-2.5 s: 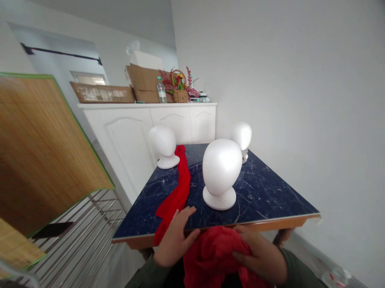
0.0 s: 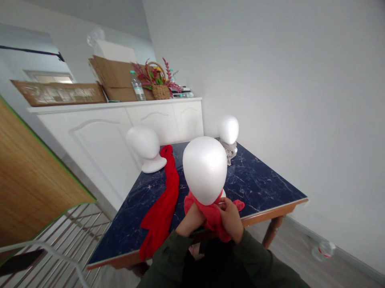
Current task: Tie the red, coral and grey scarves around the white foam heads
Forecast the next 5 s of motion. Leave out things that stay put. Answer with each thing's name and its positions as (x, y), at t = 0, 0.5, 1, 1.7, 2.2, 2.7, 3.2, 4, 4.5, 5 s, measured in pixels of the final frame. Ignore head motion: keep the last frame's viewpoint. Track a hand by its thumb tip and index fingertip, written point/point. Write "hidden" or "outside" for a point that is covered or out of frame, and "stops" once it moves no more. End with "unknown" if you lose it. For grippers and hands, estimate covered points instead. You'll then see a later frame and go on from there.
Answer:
coral scarf: (212, 214) (211, 211) (208, 210) (228, 178) (244, 161) stops
red scarf: (167, 200) (167, 200) (167, 200) (167, 200) (170, 171) (179, 172) (193, 183) (180, 190) (182, 202) (185, 215)
white foam head: (205, 172) (205, 172) (200, 174) (230, 148) (248, 142) stops
white foam head: (146, 147) (146, 147) (146, 147) (146, 147) (146, 147) (146, 147) (146, 147) (144, 147) (166, 153) (191, 159)
right hand: (214, 205)/(215, 206) (209, 220)/(212, 208) (222, 203)/(222, 194) (240, 177)/(238, 172) (252, 164)/(254, 164) (248, 166)/(256, 165) (203, 178)/(203, 176) (187, 190)/(190, 196) unknown

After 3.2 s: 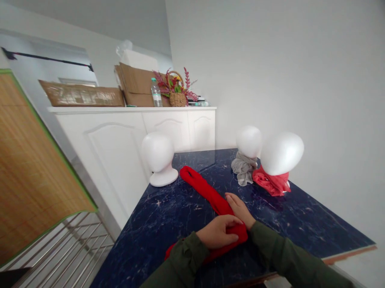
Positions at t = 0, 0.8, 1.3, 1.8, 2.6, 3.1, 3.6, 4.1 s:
red scarf: (221, 208) (202, 213) (206, 232) (211, 254) outside outside (268, 267) outside
white foam head: (159, 157) (159, 155) (183, 163) (212, 173) (211, 176) stops
left hand: (238, 240)/(246, 226) (169, 174)/(147, 172) unknown
right hand: (227, 198)/(225, 195) (208, 214)/(212, 223) unknown

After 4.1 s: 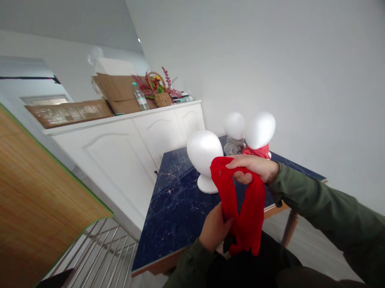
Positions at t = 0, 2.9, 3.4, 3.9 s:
red scarf: (235, 196) (232, 162) (208, 191) (215, 188)
left hand: (233, 218)/(231, 204) (165, 154)/(165, 153) (216, 192)/(218, 189) (220, 187)/(222, 179)

